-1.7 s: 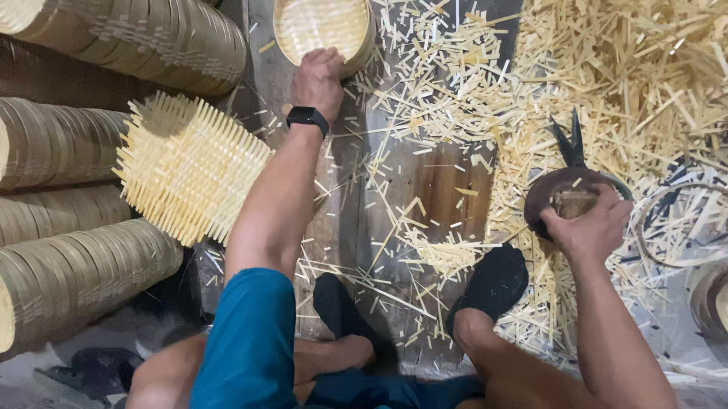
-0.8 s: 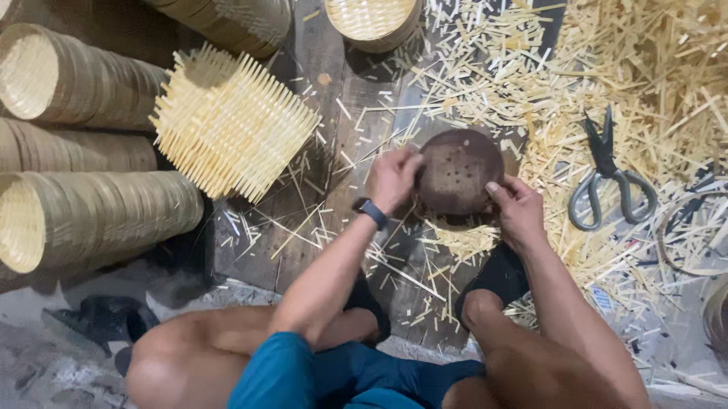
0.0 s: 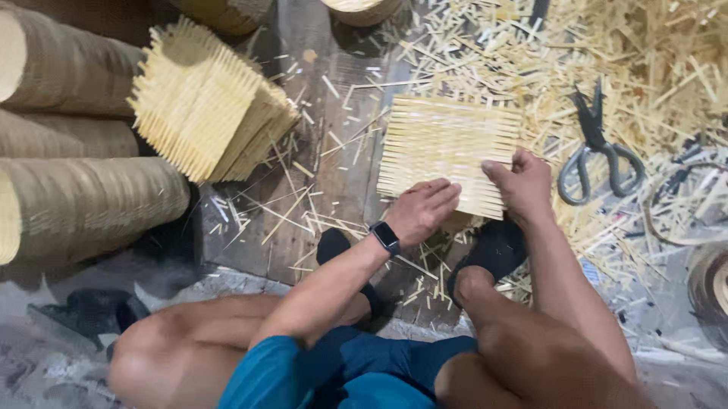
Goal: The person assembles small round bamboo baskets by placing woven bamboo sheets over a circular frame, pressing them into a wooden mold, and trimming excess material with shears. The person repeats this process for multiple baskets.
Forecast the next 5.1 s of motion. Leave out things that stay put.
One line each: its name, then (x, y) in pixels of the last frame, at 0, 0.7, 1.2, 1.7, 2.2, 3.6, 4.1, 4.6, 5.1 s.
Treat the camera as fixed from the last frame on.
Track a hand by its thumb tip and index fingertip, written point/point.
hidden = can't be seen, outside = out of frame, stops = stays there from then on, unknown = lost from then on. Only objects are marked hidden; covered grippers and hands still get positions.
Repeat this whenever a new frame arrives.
woven bamboo sheet: (449, 153) (446, 146) (462, 152) (462, 152) (462, 152) (462, 152) (462, 152) (462, 152) (470, 141)
thin bamboo ring: (689, 203) (689, 203) (719, 193) (559, 231) (487, 234) (460, 139) (460, 135) (462, 133) (465, 145)
left hand: (447, 207)/(456, 188) (399, 147)/(392, 135) (390, 119)/(365, 98) (580, 176)/(586, 171) (469, 135)/(479, 187) (415, 140)/(411, 132) (415, 138)/(407, 131) (417, 136)/(409, 131) (457, 107)/(455, 94)
right hand: (489, 161)/(492, 159) (489, 165)/(506, 155) (677, 212)/(682, 212) (623, 200)/(653, 196) (468, 179)/(486, 172) (508, 149)/(515, 144) (505, 145)/(514, 139) (506, 145)/(511, 141) (455, 183)/(453, 203)

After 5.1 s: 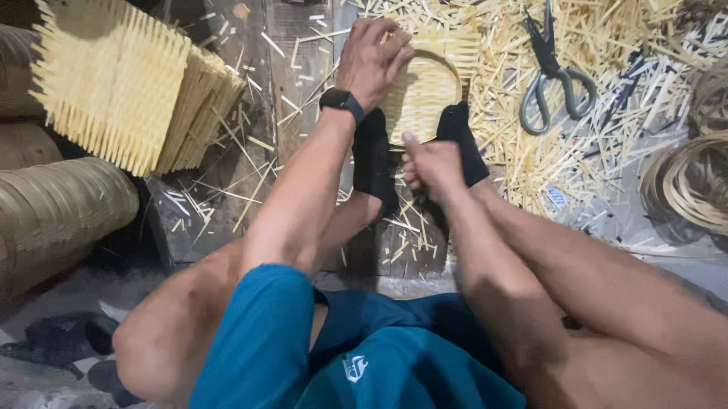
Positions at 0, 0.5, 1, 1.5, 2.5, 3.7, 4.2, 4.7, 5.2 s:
round dark wooden mold: hidden hidden hidden hidden (415, 92) (426, 93) (430, 87) (440, 92) (433, 92)
woven bamboo sheet: (421, 91) (419, 89) (408, 99) (403, 96) (419, 100) (422, 91) (425, 87) (435, 93) (428, 93)
large metal shears: (551, 70) (551, 70) (551, 70) (551, 70) (545, 82) (488, 96) (493, 94) (480, 85) (492, 89)
left hand: (404, 55)/(399, 41) (402, 38)/(401, 38) (400, 46)/(396, 40) (371, 69)/(367, 66) (404, 141)/(415, 125) (426, 128)/(437, 85) (446, 116)/(411, 61) (430, 123)/(446, 63) (425, 128)/(436, 72)
right hand: (411, 138)/(413, 159) (408, 133)/(414, 148) (422, 40)/(425, 55) (376, 40)/(401, 43) (537, 136)/(547, 127) (501, 112)/(524, 104) (504, 110)/(528, 101) (503, 103)/(523, 98) (501, 108)/(524, 110)

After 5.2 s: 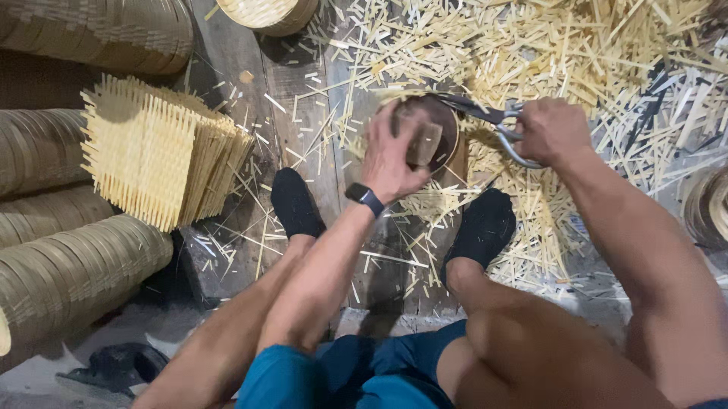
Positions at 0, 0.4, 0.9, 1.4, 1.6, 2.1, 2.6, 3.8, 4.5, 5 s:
round dark wooden mold: (421, 136) (422, 137) (416, 134) (422, 136) (417, 135) (422, 138) (420, 139) (431, 148) (445, 159) (518, 138)
woven bamboo sheet: (421, 134) (421, 135) (416, 133) (422, 136) (418, 135) (423, 137) (422, 137) (434, 150) (435, 141) (410, 147)
large metal shears: (496, 117) (497, 116) (495, 116) (477, 112) (498, 117) (491, 117) (564, 95) (558, 91) stops
left hand: (419, 169)/(420, 119) (422, 170)/(421, 113) (429, 158)/(398, 106) (418, 159)/(422, 105) (437, 165)/(424, 110) (427, 178)/(447, 133) (410, 100)/(406, 94) (393, 143)/(394, 140) (410, 166)/(407, 149) (373, 114)/(372, 143)
right hand: (506, 137)/(533, 135) (504, 137)/(529, 126) (499, 133)/(535, 129) (503, 127)/(529, 125) (506, 128)/(529, 120) (505, 134)/(536, 128) (554, 127)/(589, 102) (472, 160)/(471, 161) (449, 172)/(478, 135) (524, 142)/(554, 117)

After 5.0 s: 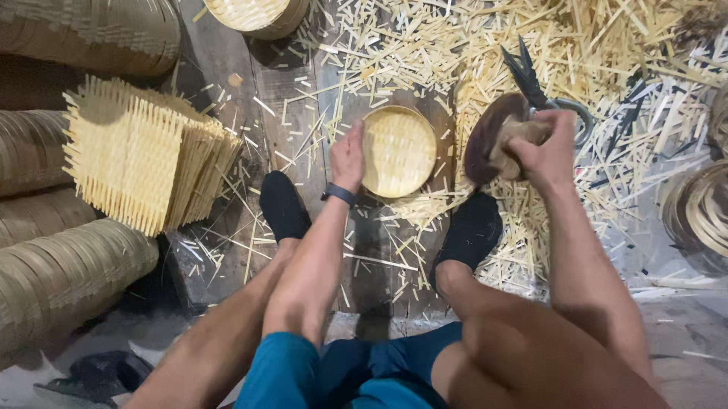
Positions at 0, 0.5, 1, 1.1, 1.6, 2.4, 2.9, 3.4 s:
round dark wooden mold: (503, 141) (533, 140) (532, 136) (532, 133) (483, 128) (400, 139) hidden hidden
woven bamboo sheet: (397, 151) (384, 128) outside outside (254, 5) stops
woven bamboo sheet: (124, 155) (124, 155) (124, 155) (124, 155) (124, 155) (100, 145) (403, 139) (391, 141)
left hand: (359, 119)/(360, 147) (402, 172)/(409, 152) (257, 25)/(266, 11) (260, 27)/(270, 13) (388, 104)/(382, 99) (128, 163)/(141, 163) (402, 189)/(401, 181) (353, 155)/(348, 149)
right hand: (508, 145)/(537, 120) (523, 142)/(563, 114) (520, 137)/(559, 110) (521, 136)/(560, 110) (523, 107)/(493, 105) (461, 148)/(460, 151) (437, 145)/(441, 130) (430, 145)/(445, 135)

